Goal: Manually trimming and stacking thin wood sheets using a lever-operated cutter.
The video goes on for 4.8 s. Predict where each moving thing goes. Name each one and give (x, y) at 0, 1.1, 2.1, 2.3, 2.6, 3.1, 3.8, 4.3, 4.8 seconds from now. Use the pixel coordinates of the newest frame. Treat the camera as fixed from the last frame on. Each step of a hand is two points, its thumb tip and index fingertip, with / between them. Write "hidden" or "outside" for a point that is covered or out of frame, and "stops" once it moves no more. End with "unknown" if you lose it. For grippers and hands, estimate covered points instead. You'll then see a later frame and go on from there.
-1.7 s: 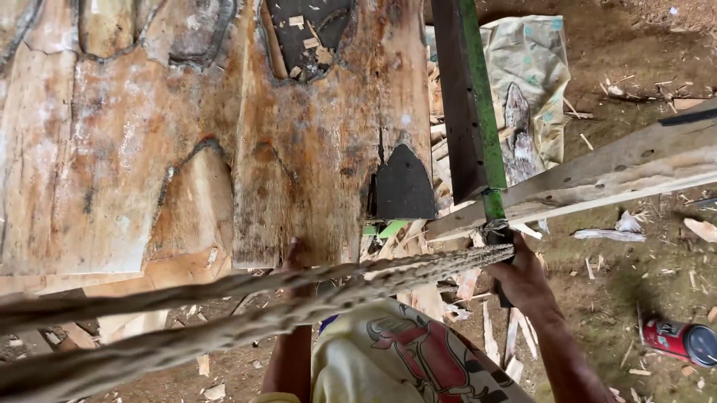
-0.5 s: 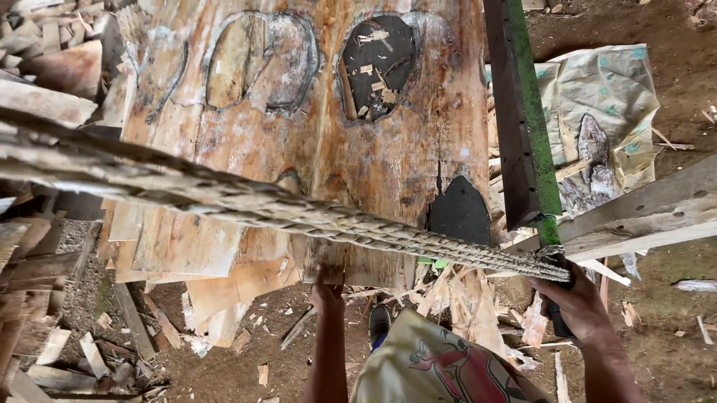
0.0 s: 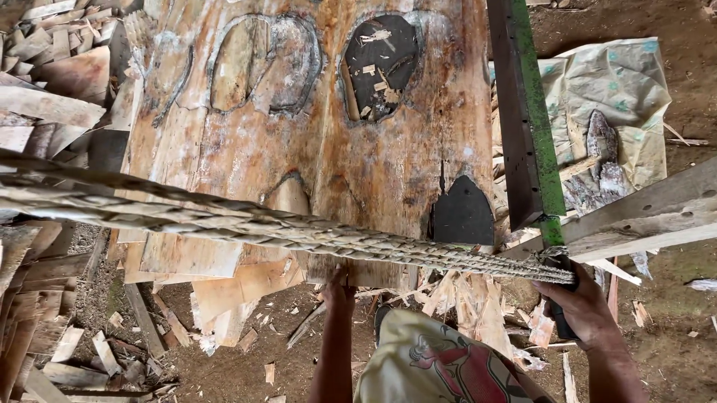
green cutter lever with blade and black handle: (531, 134) (527, 129) (515, 132) stops
large wood veneer sheet with knot holes: (323, 137) (314, 146) (303, 172) (304, 173) (295, 177) (292, 161) (301, 169) (300, 169) (298, 190)
left hand: (340, 268)/(342, 262) (328, 279)/(329, 274) (287, 316)/(290, 305) (288, 314)/(294, 308) (292, 318)/(292, 309) (227, 348)/(241, 331) (307, 347)/(307, 332) (279, 321)/(276, 305) unknown
right hand: (536, 282)/(542, 269) (536, 277)/(540, 268) (461, 251)/(455, 246) (434, 234)/(435, 233) (411, 206)/(420, 205) (410, 206)/(423, 180) (459, 218)/(469, 198) (465, 239)/(472, 225) (457, 245)/(459, 238)

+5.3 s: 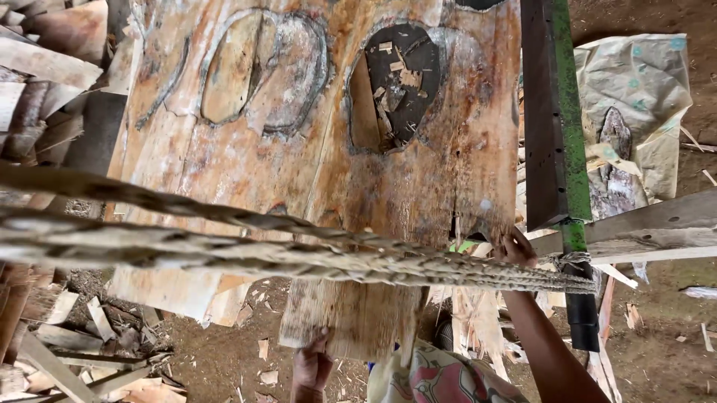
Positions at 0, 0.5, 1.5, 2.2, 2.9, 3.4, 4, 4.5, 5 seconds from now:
green cutter lever with blade and black handle: (556, 134) (556, 134) (556, 134) (556, 134) (556, 134) (556, 134) (556, 134) (555, 161) (547, 152)
large wood veneer sheet with knot holes: (325, 168) (323, 186) (332, 188) (344, 176) (348, 178) (357, 174) (359, 168) (362, 153) (357, 143)
left hand: (306, 345)/(324, 331) (319, 360)/(321, 346) (314, 329)/(324, 321) (366, 292)/(362, 289) (377, 282)/(383, 277) (366, 254)/(372, 249) (353, 257)/(359, 252) (389, 248)/(392, 242) (381, 229)/(383, 223)
right hand: (512, 243)/(510, 232) (509, 259)/(503, 264) (494, 302)/(512, 289) (468, 305)/(466, 307) (482, 313)/(479, 314) (477, 312)/(477, 309) (489, 295)/(489, 286) (612, 305)/(577, 275) (541, 310)/(562, 274)

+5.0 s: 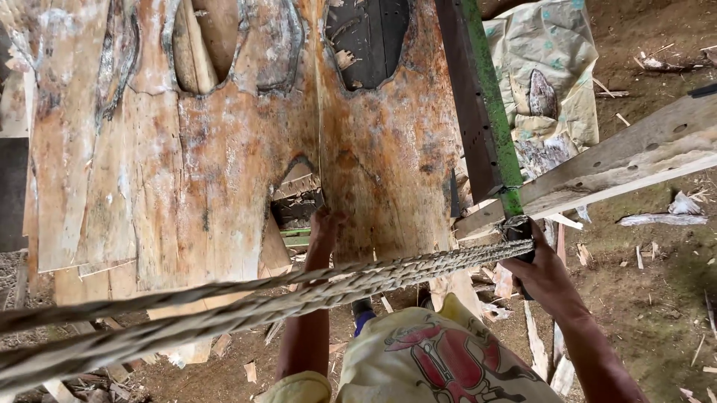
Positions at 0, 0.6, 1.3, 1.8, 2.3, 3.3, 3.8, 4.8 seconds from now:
green cutter lever with blade and black handle: (484, 114) (469, 127) (487, 106) (475, 101) (482, 111) stops
large wood veneer sheet with knot holes: (305, 134) (302, 132) (304, 131) (304, 136) (307, 137) (338, 165) (349, 172) (346, 166)
left hand: (344, 215)/(344, 209) (346, 211)/(345, 205) (346, 215)/(344, 209) (328, 236)/(325, 227) (314, 241)/(314, 238) (235, 332)/(250, 320) (255, 327)/(261, 317) (294, 339)/(295, 323)
right hand: (501, 261)/(514, 224) (486, 266)/(500, 240) (509, 259)/(512, 246) (526, 258)/(503, 252) (444, 255)/(442, 249) (504, 286)/(499, 287) (496, 300)/(496, 298) (434, 350)/(454, 306)

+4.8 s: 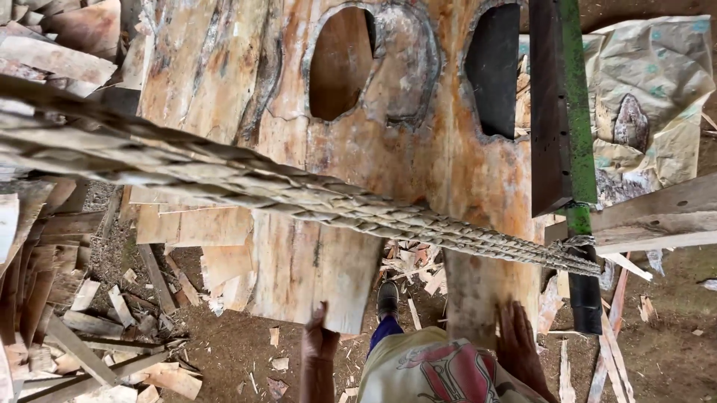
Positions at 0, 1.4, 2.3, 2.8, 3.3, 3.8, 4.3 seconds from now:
green cutter lever with blade and black handle: (561, 125) (561, 125) (549, 134) (555, 131) (566, 129) (531, 134) (557, 121)
large wood veneer sheet with knot holes: (403, 157) (395, 155) (404, 149) (407, 143) (408, 142) (399, 148) (400, 147)
left hand: (323, 308)/(326, 295) (356, 306)/(357, 300) (371, 280)/(376, 275) (374, 262)/(380, 260) (385, 270)/(386, 284) (383, 269)/(381, 265) (381, 271)/(375, 270)
right hand: (457, 350)/(487, 311) (491, 305)/(507, 278) (605, 267)/(585, 250) (547, 281)/(571, 234) (562, 276)/(582, 238) (517, 285)/(532, 265) (556, 274)/(580, 247)

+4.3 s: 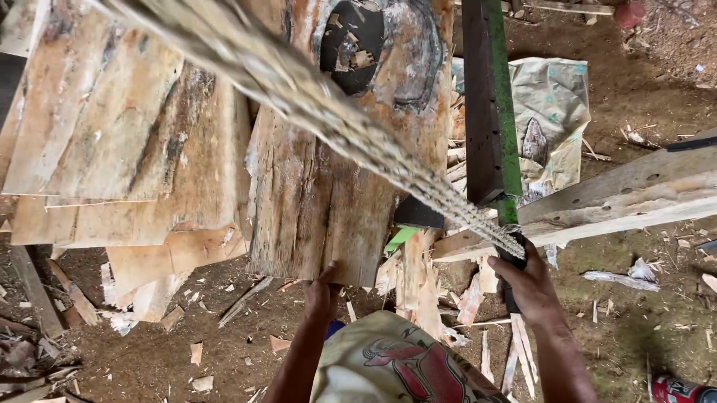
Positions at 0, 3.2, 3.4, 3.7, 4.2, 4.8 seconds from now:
green cutter lever with blade and black handle: (491, 121) (472, 120) stops
large wood veneer sheet with knot holes: (350, 140) (331, 156) (335, 153) (344, 156) (349, 152) (353, 150)
left hand: (328, 264)/(322, 264) (234, 317)/(238, 311) (235, 314)/(237, 312) (243, 301)/(231, 309) (259, 126)/(243, 103) (239, 94)/(240, 103)

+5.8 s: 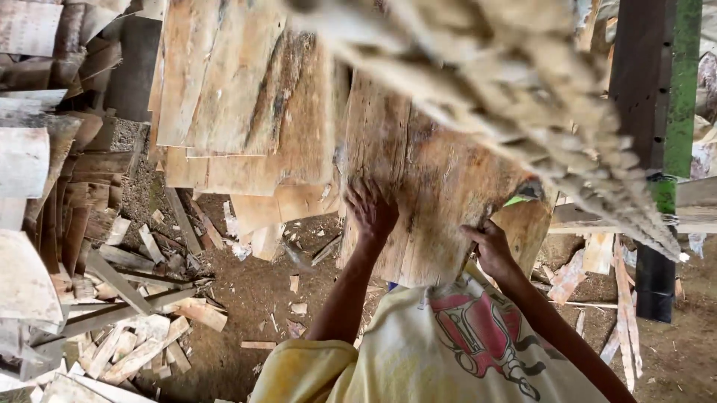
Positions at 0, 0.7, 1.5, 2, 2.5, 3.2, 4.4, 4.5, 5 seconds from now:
large wood veneer sheet with knot holes: (448, 151) (465, 135) (477, 113) (522, 84) (463, 103) (467, 105) (456, 99) (460, 96) (466, 90)
narrow wood veneer strip: hidden (373, 139) (307, 205) stops
left hand: (392, 211)/(370, 189) (390, 207)/(389, 199) (398, 230)/(379, 216) (450, 199)/(466, 200) (383, 216)/(406, 212) (413, 234)/(412, 230) (402, 195)/(402, 191) (399, 206)/(406, 198) (412, 205)/(410, 198)
right hand: (465, 228)/(467, 226) (462, 240)/(468, 241) (478, 201)/(481, 197) (456, 159)/(465, 155) (491, 235)/(498, 222) (508, 243)/(509, 240) (515, 224)/(522, 215) (514, 227)/(514, 219) (503, 227)/(501, 225)

